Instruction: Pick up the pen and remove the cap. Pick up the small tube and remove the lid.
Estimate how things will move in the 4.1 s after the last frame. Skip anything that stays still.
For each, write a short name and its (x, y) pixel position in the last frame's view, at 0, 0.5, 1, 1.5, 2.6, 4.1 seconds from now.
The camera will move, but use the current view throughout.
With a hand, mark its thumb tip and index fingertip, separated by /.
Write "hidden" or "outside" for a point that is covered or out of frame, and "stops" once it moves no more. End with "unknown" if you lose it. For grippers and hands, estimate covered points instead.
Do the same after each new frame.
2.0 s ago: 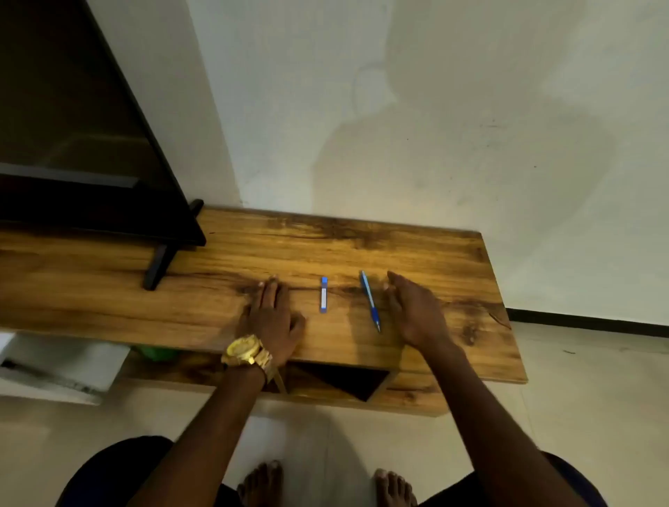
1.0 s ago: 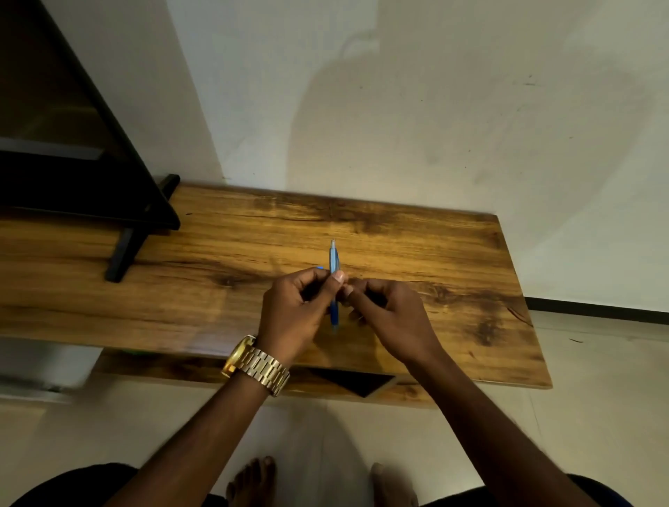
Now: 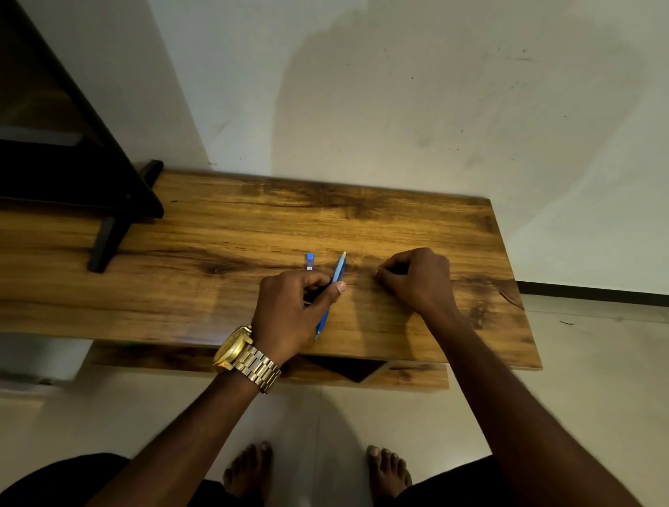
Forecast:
blue mechanical pencil (pen): (331, 294) (336, 293) (341, 301) (339, 303) (356, 273) (364, 278)
small clear tube with white label: (309, 270) (309, 270) (309, 270) (309, 270) (309, 272) (350, 264)
small blue tube lid: (309, 257) (309, 257) (309, 257) (309, 257) (309, 257) (365, 245)
tiny white pencil eraser: (344, 254) (349, 252) (358, 259) hidden hidden hidden
left hand: (342, 281)/(339, 287) (346, 281)/(344, 283) (354, 288)/(351, 286) (346, 287)/(345, 286) (317, 274)/(309, 270) (342, 281)/(336, 274)
right hand: (378, 270)/(379, 270) (379, 241)/(373, 249) (362, 260)/(360, 266) (393, 257)/(398, 258) (352, 286)/(362, 287) (372, 248)/(368, 251)

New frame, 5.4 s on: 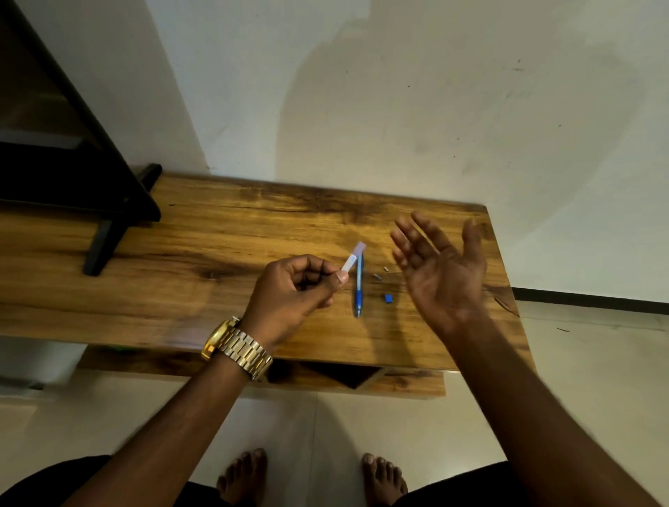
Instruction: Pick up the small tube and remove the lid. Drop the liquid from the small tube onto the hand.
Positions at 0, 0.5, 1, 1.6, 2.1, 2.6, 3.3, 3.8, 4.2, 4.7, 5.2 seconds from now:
blue mechanical pencil (pen): (359, 284) (359, 284) (359, 284) (359, 284) (359, 284) (359, 284) (359, 284) (359, 284) (358, 282) (343, 276) (338, 282)
small clear tube with white label: (350, 261) (429, 294) (430, 286) (403, 279) (393, 263) (382, 259) (326, 277) (300, 279) (309, 272) stops
left hand: (340, 281)/(337, 276) (392, 286)/(388, 283) (383, 273)/(382, 270) (361, 271)/(358, 272) (351, 259)/(354, 263) (344, 258)/(344, 258) (307, 271)/(299, 277) (318, 267)/(313, 264) (369, 288)/(349, 279) (336, 291)/(332, 284) (329, 294)/(327, 282)
right hand: (458, 221)/(406, 220) (446, 247)/(380, 222) (457, 245)/(390, 219) (468, 237)/(397, 213) (410, 230)/(385, 235) (386, 249)/(383, 247) (426, 237)/(426, 236) (428, 247)/(426, 244) (428, 248)/(428, 248) (436, 231)/(430, 233) (407, 235)/(399, 241)

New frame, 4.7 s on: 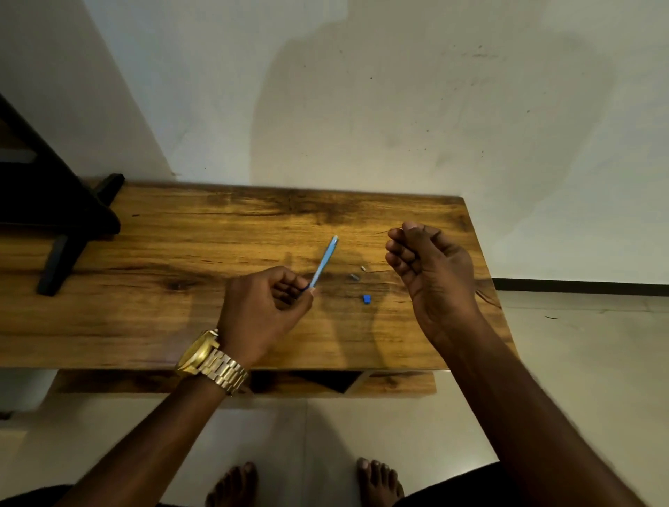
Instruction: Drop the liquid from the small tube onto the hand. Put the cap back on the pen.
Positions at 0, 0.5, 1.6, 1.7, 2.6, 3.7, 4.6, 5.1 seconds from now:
blue mechanical pencil (pen): (316, 278) (310, 285) (319, 292) (319, 288) (296, 271) (312, 280) stops
tiny white pencil eraser: (364, 269) hidden hidden hidden (357, 275) (351, 244) (359, 268) (348, 248)
left hand: (310, 295)/(305, 288) (300, 299)/(299, 285) (312, 303)/(308, 290) (311, 302)/(308, 289) (293, 286)/(287, 272) (305, 292)/(301, 278) stops
right hand: (408, 226)/(403, 228) (378, 232)/(370, 238) (366, 243)/(355, 248) (385, 233)/(369, 238) (364, 264)/(363, 267) (361, 246)/(359, 241) (369, 272)/(365, 264) (374, 250)/(370, 239)

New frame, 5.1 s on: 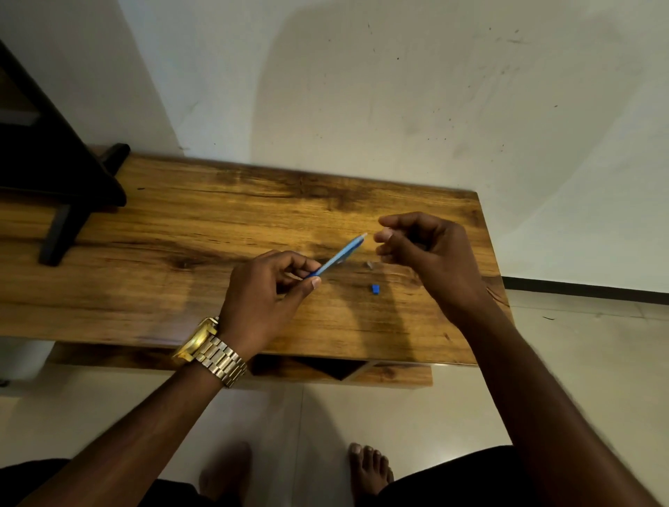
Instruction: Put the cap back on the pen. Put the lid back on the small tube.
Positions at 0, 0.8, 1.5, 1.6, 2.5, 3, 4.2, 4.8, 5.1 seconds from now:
blue mechanical pencil (pen): (323, 269) (313, 261) (324, 265) (323, 265) (318, 256) (322, 269) stops
small clear tube with white label: (291, 257) (291, 257) (291, 257) (291, 257) (291, 257) (291, 257) (312, 256) (333, 263) (333, 265)
small blue tube lid: (375, 289) (375, 289) (375, 289) (375, 289) (375, 289) (375, 289) (379, 245) (356, 250) (355, 251)
small translucent pen cap: (369, 264) (372, 223) (366, 226) (364, 229) (327, 212) (330, 234) stops
tiny white pencil eraser: (364, 236) (349, 219) (362, 231) hidden hidden hidden hidden hidden hidden
left hand: (314, 281)/(316, 266) (311, 273)/(308, 260) (317, 280)/(316, 265) (318, 280)/(316, 265) (319, 272)/(310, 267) (330, 276)/(317, 278) (301, 271)/(296, 262) (319, 279)/(315, 268) (319, 280)/(315, 269)
right hand: (389, 240)/(384, 229) (378, 225)/(378, 212) (375, 230)/(373, 221) (372, 233)/(370, 224) (383, 226)/(374, 231) (390, 240)/(388, 248) (384, 246)/(386, 241) (362, 253)/(361, 246) (362, 255)/(361, 247)

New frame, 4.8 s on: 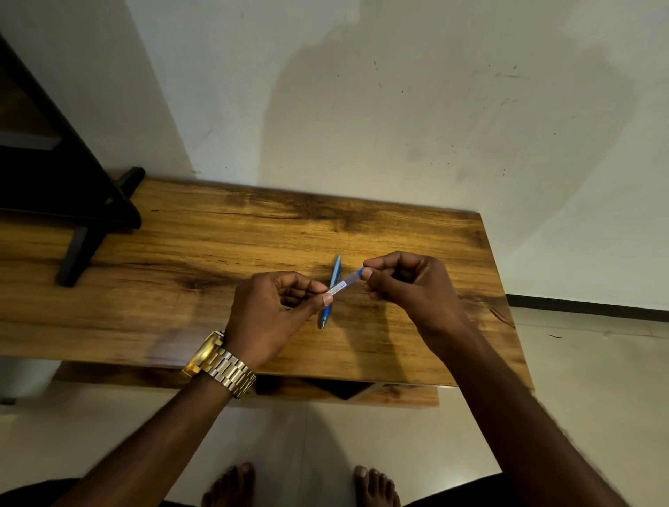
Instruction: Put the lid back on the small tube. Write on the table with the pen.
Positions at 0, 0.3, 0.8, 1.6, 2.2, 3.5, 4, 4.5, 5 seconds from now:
blue mechanical pencil (pen): (330, 291) (330, 291) (330, 291) (331, 292) (352, 255) (393, 269) (390, 269) (379, 272) (369, 282)
small clear tube with white label: (341, 285) (340, 287) (339, 290) (284, 272) (279, 282) stops
small blue tube lid: (363, 273) (362, 274) (360, 276) (294, 260) (287, 262) stops
small translucent pen cap: (339, 256) (339, 256) (339, 256) (337, 259) (371, 216) (440, 233) (433, 227) (416, 229) (418, 230)
left hand: (327, 301)/(323, 290) (327, 302)/(322, 291) (325, 305)/(320, 295) (280, 279)/(272, 280) (305, 297)/(252, 230) (304, 320)/(246, 254) stops
right hand: (368, 276)/(368, 269) (368, 277)/(367, 269) (368, 281)/(365, 274) (345, 275)/(340, 256) (351, 241)/(349, 232) (428, 222)/(410, 268) (421, 219)/(410, 266) (409, 217)/(400, 268) (389, 223)/(377, 281)

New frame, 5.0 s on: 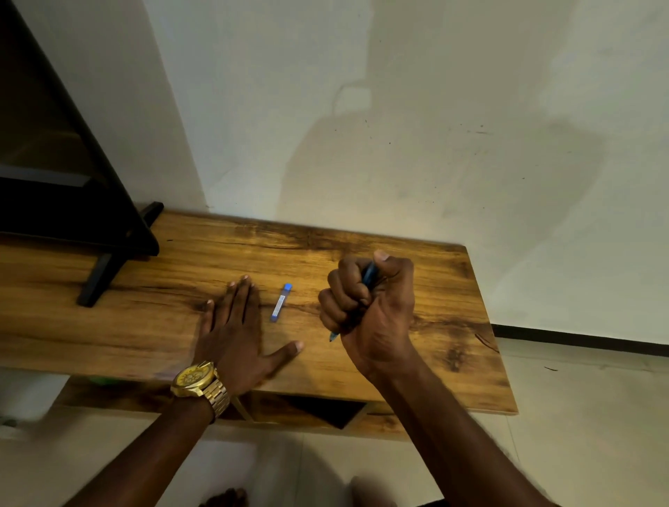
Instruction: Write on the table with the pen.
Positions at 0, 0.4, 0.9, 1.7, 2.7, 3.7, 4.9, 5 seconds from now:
blue mechanical pencil (pen): (355, 299) (361, 300) (370, 298) (373, 296) (374, 298) (378, 295) stops
right hand: (372, 250)/(362, 299) (376, 254)/(367, 305) (388, 245)/(380, 294) (400, 235)/(389, 292) stops

